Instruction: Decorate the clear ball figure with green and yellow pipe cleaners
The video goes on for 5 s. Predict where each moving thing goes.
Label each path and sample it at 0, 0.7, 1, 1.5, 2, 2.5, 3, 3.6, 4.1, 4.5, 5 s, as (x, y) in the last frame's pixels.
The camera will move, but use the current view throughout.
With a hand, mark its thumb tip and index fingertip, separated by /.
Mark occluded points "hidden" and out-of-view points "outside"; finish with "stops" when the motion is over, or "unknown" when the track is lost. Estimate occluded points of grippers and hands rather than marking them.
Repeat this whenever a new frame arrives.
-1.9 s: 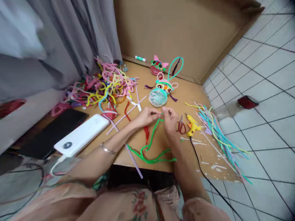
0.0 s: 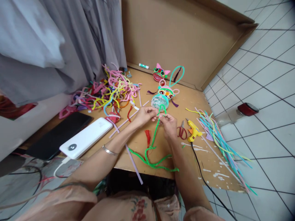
left hand: (162, 112)/(158, 115) (160, 116)/(158, 117) (159, 115)/(158, 117) (159, 113)/(157, 116) (159, 114)/(158, 116) (161, 113)/(159, 116) (162, 116)/(158, 116) (162, 114)/(157, 116) (158, 115)/(157, 115) (158, 120)/(157, 122) (162, 122)/(161, 122)
right hand: (159, 114)/(159, 116) (159, 115)/(160, 114) (160, 115)/(160, 114) (159, 115)/(160, 113) (160, 114)/(161, 116) (161, 115)/(163, 115) (160, 116)/(161, 117) (158, 116)/(159, 117) (158, 115)/(160, 116) (163, 112)/(164, 112) (168, 111)/(168, 115)

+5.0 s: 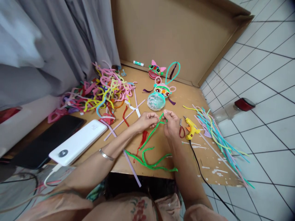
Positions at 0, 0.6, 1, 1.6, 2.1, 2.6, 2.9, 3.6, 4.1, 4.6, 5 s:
green pipe cleaner: (159, 123) (157, 121) (157, 122) (158, 125) (158, 126) (158, 126) (158, 119) (157, 116) (157, 117) (158, 116) (156, 114)
left hand: (158, 121)/(158, 122) (159, 120)/(157, 120) (159, 120)/(157, 122) (158, 119)/(156, 121) (158, 121)/(158, 123) (159, 122)/(158, 124) (159, 117)/(157, 118) (160, 114)/(155, 116) (159, 113)/(155, 116) (159, 114)/(156, 117) (156, 112)/(155, 113)
right hand: (165, 109)/(165, 114) (165, 107)/(160, 113) (163, 111)/(162, 112) (161, 112)/(161, 111) (164, 112)/(162, 117) (164, 113)/(162, 117) (168, 109)/(165, 110) (162, 113)/(160, 114) (161, 112)/(160, 116) (162, 111)/(161, 115) (158, 112)/(158, 115)

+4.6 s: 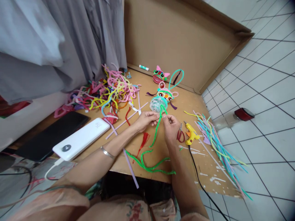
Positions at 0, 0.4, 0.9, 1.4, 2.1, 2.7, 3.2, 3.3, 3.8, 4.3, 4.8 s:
green pipe cleaner: (160, 119) (158, 117) (158, 109) (158, 109) (159, 116) (163, 111) (159, 106) (159, 107) (163, 109) (161, 115) (168, 122)
left hand: (162, 117)/(158, 120) (158, 115)/(157, 116) (157, 112)/(153, 115) (157, 111)/(152, 116) (155, 117)/(154, 121) (160, 115)/(158, 116) (156, 111)/(154, 113) (157, 112)/(155, 114) (160, 114)/(158, 115) (161, 113)/(158, 118) (162, 121)/(160, 125)
right hand: (164, 115)/(163, 119) (161, 115)/(160, 118) (160, 117)/(159, 118) (163, 116)/(161, 116) (163, 117)/(161, 120) (164, 121)/(164, 121) (156, 114)/(157, 114) (157, 114)/(157, 114) (161, 115)/(161, 117) (161, 125)/(159, 125) (170, 131)/(171, 136)

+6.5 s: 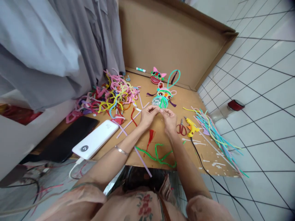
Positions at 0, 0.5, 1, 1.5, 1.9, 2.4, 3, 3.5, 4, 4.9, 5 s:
green pipe cleaner: (163, 103) (162, 104) (161, 104) (159, 105) (157, 106) (165, 112) (163, 103) (162, 103) (163, 104) (163, 103) (160, 103)
left hand: (162, 108)/(159, 110) (161, 107)/(158, 110) (159, 106)/(157, 112) (158, 104)/(155, 109) (157, 104)/(154, 109) (163, 116)/(160, 120) (162, 108)/(160, 110) (161, 107)/(158, 110) (162, 108)/(160, 111) (163, 108)/(160, 112) (161, 106)/(159, 109)
right hand: (160, 109)/(161, 110) (160, 110)/(159, 112) (159, 109)/(159, 112) (161, 111)/(159, 114) (157, 115)/(155, 115) (163, 106)/(167, 110) (163, 109)/(165, 106) (159, 110)/(160, 110) (160, 110)/(161, 113) (162, 110)/(162, 113) (161, 111)/(160, 111)

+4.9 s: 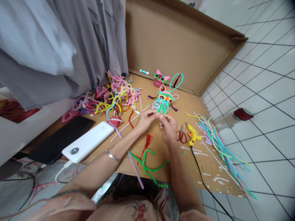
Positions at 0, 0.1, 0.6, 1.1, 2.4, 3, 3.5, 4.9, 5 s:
green pipe cleaner: (162, 108) (159, 107) (159, 108) (161, 111) (166, 116) (163, 116) stops
left hand: (162, 114)/(159, 116) (159, 111)/(157, 114) (159, 111)/(156, 115) (160, 114)/(156, 120) (164, 120)/(162, 125) (160, 119)/(162, 120) (159, 118)/(159, 119) (164, 119)/(162, 118) (164, 118)/(161, 119)

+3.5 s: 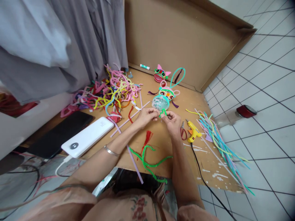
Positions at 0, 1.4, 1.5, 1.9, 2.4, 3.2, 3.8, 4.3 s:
green pipe cleaner: (163, 113) (164, 112) (164, 112) (159, 107) (161, 108) (161, 109) (162, 108) (161, 107)
left hand: (159, 114)/(159, 116) (165, 115)/(162, 114) (164, 115)/(161, 115) (159, 106)/(156, 109) (158, 107)/(157, 112) (159, 110)/(157, 117) (160, 110)/(159, 116) (159, 109)/(159, 114)

